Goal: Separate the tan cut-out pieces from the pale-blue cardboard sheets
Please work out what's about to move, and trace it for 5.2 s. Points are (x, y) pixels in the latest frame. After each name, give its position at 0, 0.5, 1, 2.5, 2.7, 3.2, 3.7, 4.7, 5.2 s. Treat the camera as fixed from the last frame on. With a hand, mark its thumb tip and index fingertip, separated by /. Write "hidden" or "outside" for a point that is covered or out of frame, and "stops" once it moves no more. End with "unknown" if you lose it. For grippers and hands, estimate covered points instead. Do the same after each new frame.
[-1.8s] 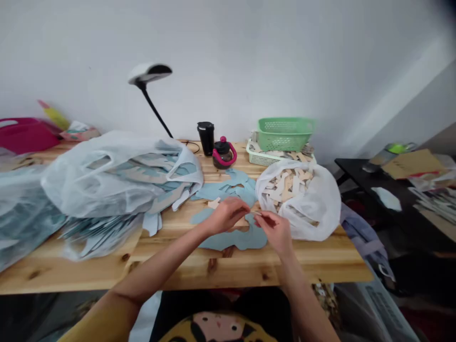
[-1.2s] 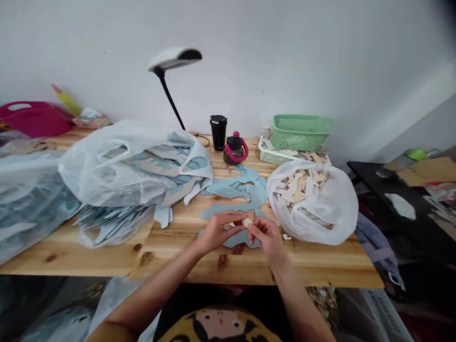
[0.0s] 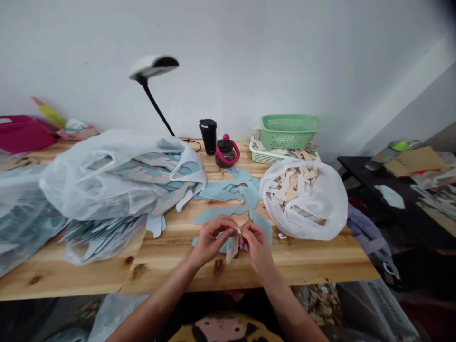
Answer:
tan cut-out strip: (232, 245) (235, 220) (243, 248) (242, 250) (244, 245) (223, 220) (220, 225) (224, 222) (217, 220)
left hand: (232, 230)/(235, 227) (229, 218)/(232, 217) (198, 158)/(194, 159) (202, 158)/(194, 159) (207, 156)/(202, 159) (229, 220)/(231, 216) (224, 225)/(223, 227) (212, 218)/(213, 219) (199, 214)/(199, 214)
right hand: (241, 228)/(243, 239) (245, 221)/(247, 222) (248, 226)/(243, 229) (245, 227)/(242, 232) (249, 225)/(244, 228) (231, 231)/(231, 216) (231, 228)/(228, 224) (245, 211)/(242, 214) (242, 223)/(248, 227)

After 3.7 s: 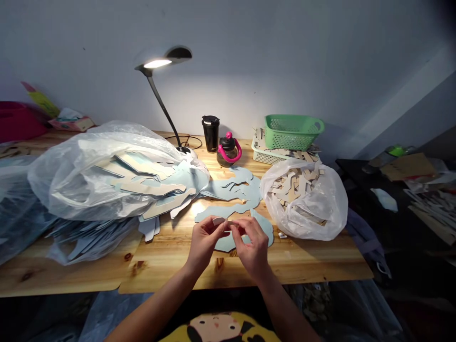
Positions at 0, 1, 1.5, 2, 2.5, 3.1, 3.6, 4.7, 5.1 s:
tan cut-out strip: (224, 223) (228, 220) (221, 218) (212, 217) (213, 222) (217, 227) (220, 212) (211, 209) (210, 211)
left hand: (229, 224)/(226, 226) (216, 217)/(216, 218) (204, 212)/(202, 212) (201, 213)/(199, 216) (199, 216)/(197, 217) (197, 217)/(194, 218) (193, 219)/(207, 213) (221, 225)/(213, 230) (218, 232)/(210, 230)
right hand: (236, 227)/(232, 223) (250, 210)/(246, 213) (246, 222)/(250, 226) (275, 212)/(277, 212) (233, 216)/(230, 214) (236, 222)/(229, 223) (233, 218)/(231, 224) (229, 224)/(228, 226) (254, 224)/(257, 223)

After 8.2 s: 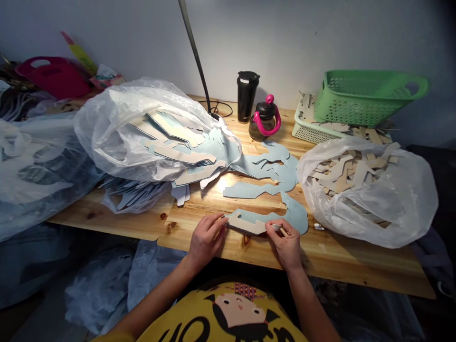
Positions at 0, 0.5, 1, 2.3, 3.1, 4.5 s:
tan cut-out strip: (251, 226) (253, 226) (255, 227) (266, 226) (266, 226) (267, 221)
pale-blue curved sheet: (269, 219) (269, 219) (269, 219) (269, 219) (282, 221) (276, 219)
left hand: (223, 228)/(228, 220) (227, 230)/(233, 223) (231, 232)/(235, 229) (246, 237)/(254, 227) (254, 232)/(258, 229) (255, 230)/(266, 224)
right hand: (267, 226)/(268, 230) (267, 226)/(267, 231) (267, 226)/(270, 234) (288, 225)/(291, 233) (276, 234)/(276, 235) (297, 215)/(293, 215)

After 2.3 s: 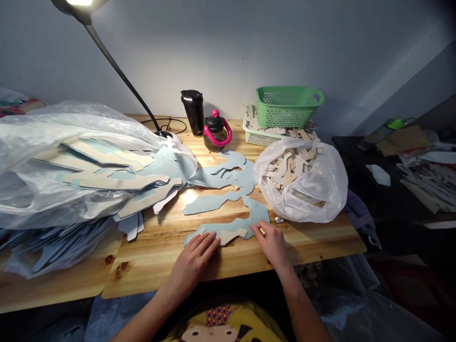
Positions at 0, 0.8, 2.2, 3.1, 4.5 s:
tan cut-out strip: (227, 237) (226, 237) (225, 231) (108, 181) (119, 180)
pale-blue curved sheet: (235, 226) (235, 228) (233, 225) (134, 169) (138, 171)
left hand: (212, 254)/(220, 241) (220, 247)/(224, 242) (220, 244)/(231, 234) (127, 183)/(135, 170) (251, 201)/(254, 187)
right hand: (252, 228)/(256, 235) (239, 241)/(240, 243) (256, 217)/(254, 217) (297, 188)/(296, 190) (264, 182)/(263, 185)

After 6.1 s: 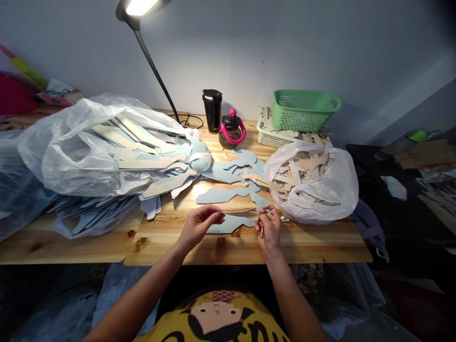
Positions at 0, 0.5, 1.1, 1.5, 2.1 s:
tan cut-out strip: (237, 212) (226, 223) (219, 227) stops
left hand: (221, 213)/(221, 214) (205, 229)/(202, 221) (195, 234)/(194, 224) (194, 236)/(199, 229) (196, 235)/(197, 224)

